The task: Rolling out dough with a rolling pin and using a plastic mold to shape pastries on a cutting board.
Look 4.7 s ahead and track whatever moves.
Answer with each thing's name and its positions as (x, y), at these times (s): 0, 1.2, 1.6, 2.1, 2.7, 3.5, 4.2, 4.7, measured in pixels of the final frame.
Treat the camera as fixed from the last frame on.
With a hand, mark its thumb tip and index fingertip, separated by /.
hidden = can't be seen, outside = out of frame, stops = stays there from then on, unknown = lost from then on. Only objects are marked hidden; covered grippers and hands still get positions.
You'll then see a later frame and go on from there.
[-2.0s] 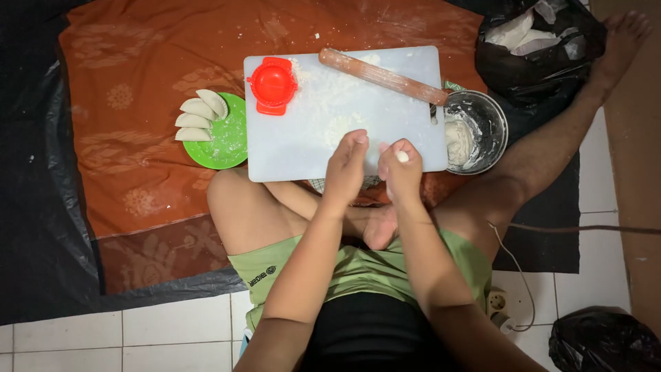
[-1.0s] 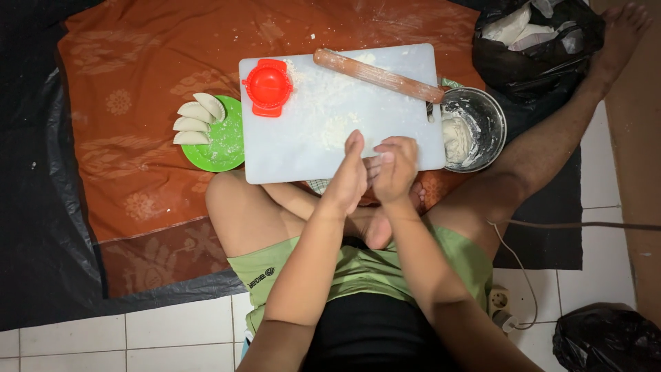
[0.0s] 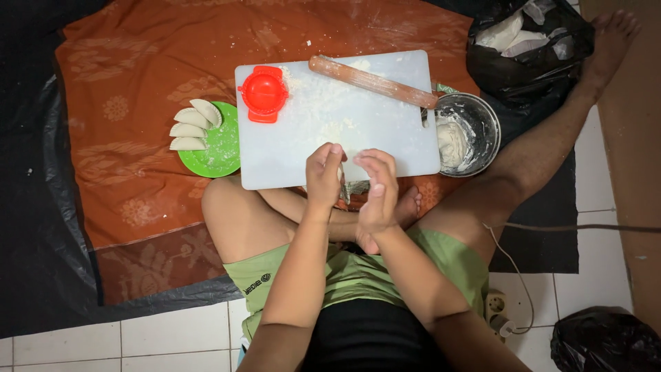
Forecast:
small white dough ball: (339, 173) (326, 170) (375, 177) (372, 165) (322, 171) (397, 166) (323, 174) (359, 168)
left hand: (337, 147)/(345, 165) (310, 146)/(335, 167) (334, 143)/(368, 146) (341, 152)/(359, 139) (318, 149)/(325, 161) (353, 148)/(350, 144) (316, 148)/(327, 161) (354, 144)/(343, 145)
right hand: (382, 183)/(358, 158) (387, 207)/(355, 174) (377, 173)/(365, 163) (411, 149)/(373, 146) (396, 176)/(361, 152) (379, 152)/(389, 168) (416, 234)/(406, 183) (364, 170)/(360, 143)

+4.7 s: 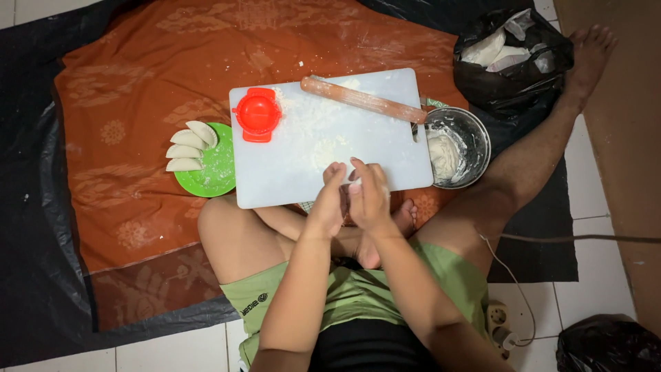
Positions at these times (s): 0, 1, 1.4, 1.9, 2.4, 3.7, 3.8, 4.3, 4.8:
small white dough ball: (351, 184) (351, 183) (329, 190) (362, 197) (343, 176) (369, 183) (356, 177) (331, 193) (383, 186)
left hand: (345, 161)/(335, 163) (366, 181)/(353, 163) (320, 165)/(337, 169) (344, 177)/(340, 175) (350, 170)/(342, 159) (346, 164)/(353, 157) (349, 169)/(353, 157) (314, 167)/(341, 186) (349, 165)/(367, 174)
right hand: (355, 185)/(351, 159) (390, 178)/(370, 160) (358, 218)/(336, 185) (348, 188)/(357, 195) (372, 178)/(354, 162) (379, 162)/(373, 163) (367, 171)/(365, 164) (366, 209)/(353, 187) (364, 173)/(371, 190)

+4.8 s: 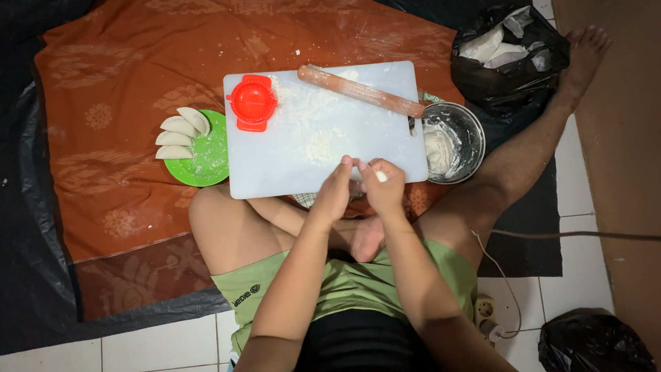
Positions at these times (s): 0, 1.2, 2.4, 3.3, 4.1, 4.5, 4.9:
small white dough ball: (380, 177) hidden (343, 187) hidden (333, 130) (336, 128) (345, 123)
left hand: (348, 155)/(365, 164) (341, 161)/(346, 153) (326, 149)/(336, 153) (292, 152)/(298, 152) stops
right hand: (361, 163)/(368, 181) (363, 167)/(354, 181) (352, 178)/(339, 182) (312, 158)/(319, 134) (336, 136)/(334, 122) (329, 131)/(334, 116) (346, 133)/(340, 112)

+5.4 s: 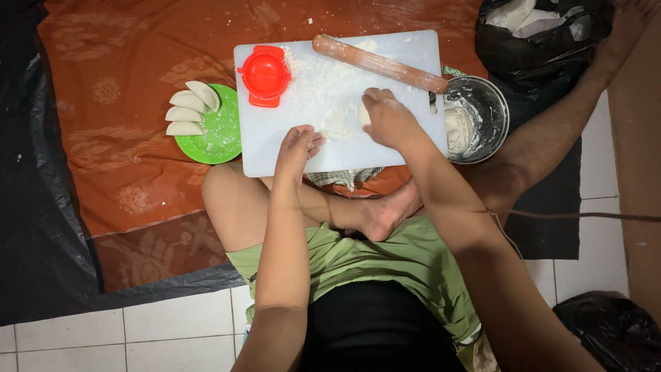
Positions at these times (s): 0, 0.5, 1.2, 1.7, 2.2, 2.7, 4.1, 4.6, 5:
small white dough ball: (365, 114) (351, 109) hidden hidden (379, 153) hidden (330, 127) (351, 125) (337, 132)
left hand: (311, 130)/(312, 131) (290, 126)/(301, 123) (273, 135)/(289, 125) (274, 136)/(290, 126) (278, 137)/(290, 127) (349, 144)/(349, 123) (309, 106)/(334, 113) (327, 118)/(343, 115) (341, 117)/(365, 112)
right hand: (366, 127)/(364, 99) (352, 117)/(350, 99) (331, 141)/(336, 139) (332, 144)/(338, 141) (399, 124)/(386, 141) (384, 142)/(346, 137) (351, 146)/(345, 120) (365, 129)/(348, 125) (405, 112)/(395, 137)

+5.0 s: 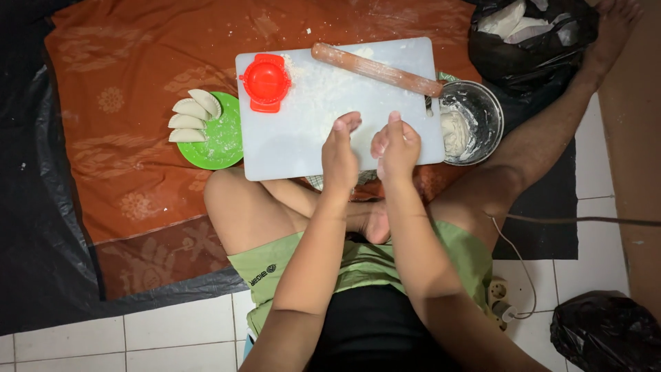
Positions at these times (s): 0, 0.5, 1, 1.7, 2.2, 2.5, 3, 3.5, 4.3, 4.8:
small white dough ball: (332, 134) (314, 142) hidden hidden (300, 143) (334, 145) (369, 144) (320, 153) (356, 135) (312, 152)
left hand: (334, 119)/(359, 114) (284, 128)/(310, 131) (323, 120)/(325, 117) (332, 120)/(347, 116) (311, 120)/(313, 145) (318, 118)/(326, 121) (347, 128)/(355, 115) (300, 125)/(322, 140) (360, 135)/(360, 119) (293, 125)/(312, 137)
right hand: (399, 114)/(390, 139) (380, 141)/(348, 127) (361, 132)/(342, 136) (386, 117)/(373, 143) (374, 139)/(341, 130) (348, 152)/(327, 139) (399, 121)/(373, 128) (376, 161)/(342, 132) (367, 127)/(361, 124) (354, 150)/(332, 143)

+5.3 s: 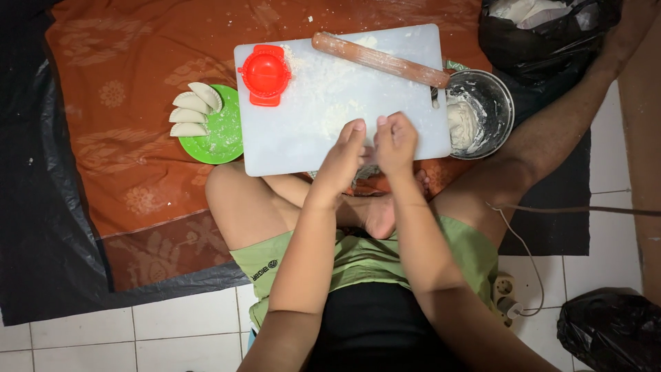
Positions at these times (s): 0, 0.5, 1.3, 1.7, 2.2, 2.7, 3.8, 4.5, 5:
small white dough ball: hidden hidden (392, 134) hidden hidden hidden hidden (363, 115) (363, 115)
wooden rolling pin: (380, 60) (380, 60) (380, 60) (380, 60) (380, 60) (380, 60) (380, 60) (345, 108) (310, 68)
left hand: (364, 118)/(365, 122) (321, 120)/(330, 130) (309, 120)/(318, 114) (292, 127)/(298, 127) (296, 123)/(303, 127) (297, 124)/(303, 126) (302, 128)/(307, 128) (316, 122)/(313, 111) (308, 121)/(297, 128)
right hand: (386, 116)/(383, 130) (384, 121)/(353, 108) (375, 119)/(381, 139) (331, 95)/(332, 80) (342, 142)/(336, 125) (333, 120)/(338, 104) (336, 142)/(330, 125) (370, 98)/(368, 101) (367, 69)/(380, 33)

